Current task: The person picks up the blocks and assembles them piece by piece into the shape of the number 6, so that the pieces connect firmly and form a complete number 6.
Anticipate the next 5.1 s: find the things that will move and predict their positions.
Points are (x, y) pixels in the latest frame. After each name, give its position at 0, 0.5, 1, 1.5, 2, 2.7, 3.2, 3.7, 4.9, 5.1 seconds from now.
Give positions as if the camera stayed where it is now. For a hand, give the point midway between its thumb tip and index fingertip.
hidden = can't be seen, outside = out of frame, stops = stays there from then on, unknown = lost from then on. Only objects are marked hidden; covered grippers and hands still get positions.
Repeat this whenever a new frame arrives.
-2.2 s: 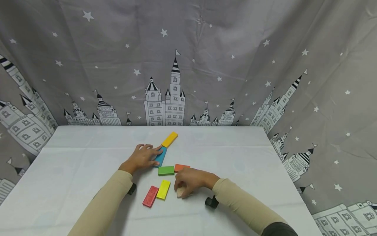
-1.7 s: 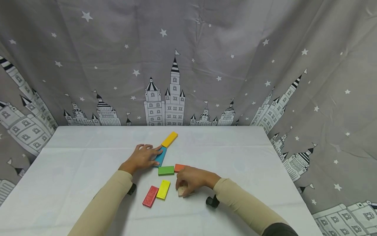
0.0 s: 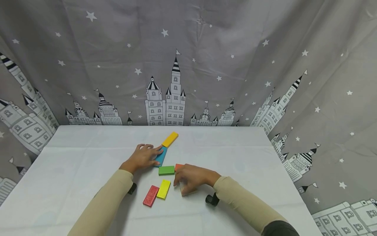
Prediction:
lemon yellow block: (164, 189) (164, 189) (164, 189) (166, 189) (169, 191) stops
right hand: (171, 190) (159, 188) (157, 189) (159, 190) (160, 191) stops

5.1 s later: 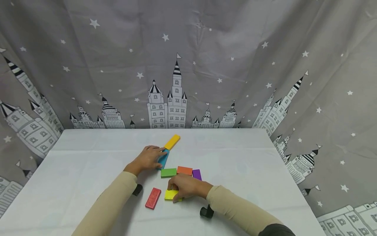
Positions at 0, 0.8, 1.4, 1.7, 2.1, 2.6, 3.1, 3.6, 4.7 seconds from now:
red block: (153, 198) (153, 198) (153, 198) (154, 199) (153, 199) (153, 195) (152, 187) (154, 181) (155, 177)
left hand: (158, 160) (153, 173) (148, 194) (147, 199) (146, 199) (146, 195) (145, 187) (147, 181) (148, 176)

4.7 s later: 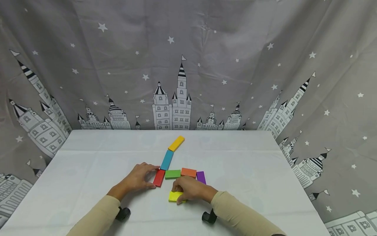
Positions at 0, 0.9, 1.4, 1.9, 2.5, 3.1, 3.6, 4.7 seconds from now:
lemon yellow block: (177, 197) (177, 197) (177, 197) (177, 197) (177, 196) (177, 197) (173, 198) (166, 200)
left hand: (152, 176) (152, 176) (156, 171) stops
right hand: (167, 197) (167, 197) (167, 197) (167, 197) (167, 196) (170, 196) (166, 197) (157, 202)

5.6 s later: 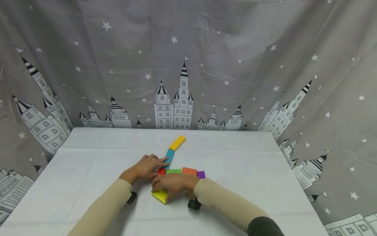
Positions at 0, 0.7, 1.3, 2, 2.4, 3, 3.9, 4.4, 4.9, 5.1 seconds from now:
right hand: (152, 197) (151, 196) (150, 196) (149, 198) (147, 198) (154, 190) (182, 190) (186, 193) (185, 194) (182, 195)

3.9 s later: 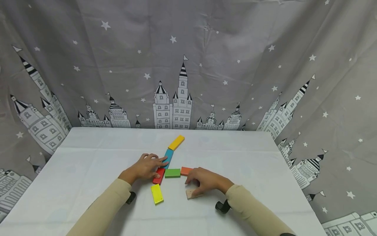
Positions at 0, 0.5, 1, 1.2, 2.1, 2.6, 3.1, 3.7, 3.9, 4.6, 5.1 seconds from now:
plain wooden block: (193, 193) (194, 193) (192, 193) (189, 194) (177, 199) (171, 203) stops
right hand: (181, 189) (185, 192) (184, 194) (181, 195) (168, 200) (163, 203) (161, 206) (159, 206) (160, 205) (160, 204) (174, 187)

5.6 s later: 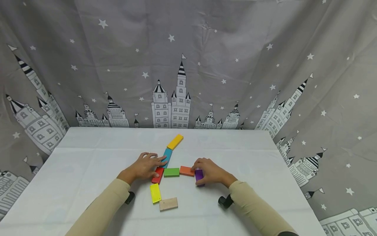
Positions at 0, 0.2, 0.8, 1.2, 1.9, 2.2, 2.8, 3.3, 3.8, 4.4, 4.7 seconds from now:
purple block: (199, 177) (200, 178) (200, 179) (199, 182) (193, 188) (190, 191) (185, 194) stops
right hand: (186, 177) (189, 177) (192, 178) (192, 181) (186, 188) (182, 190) (177, 193) (176, 194) (176, 194) (176, 189) (180, 179)

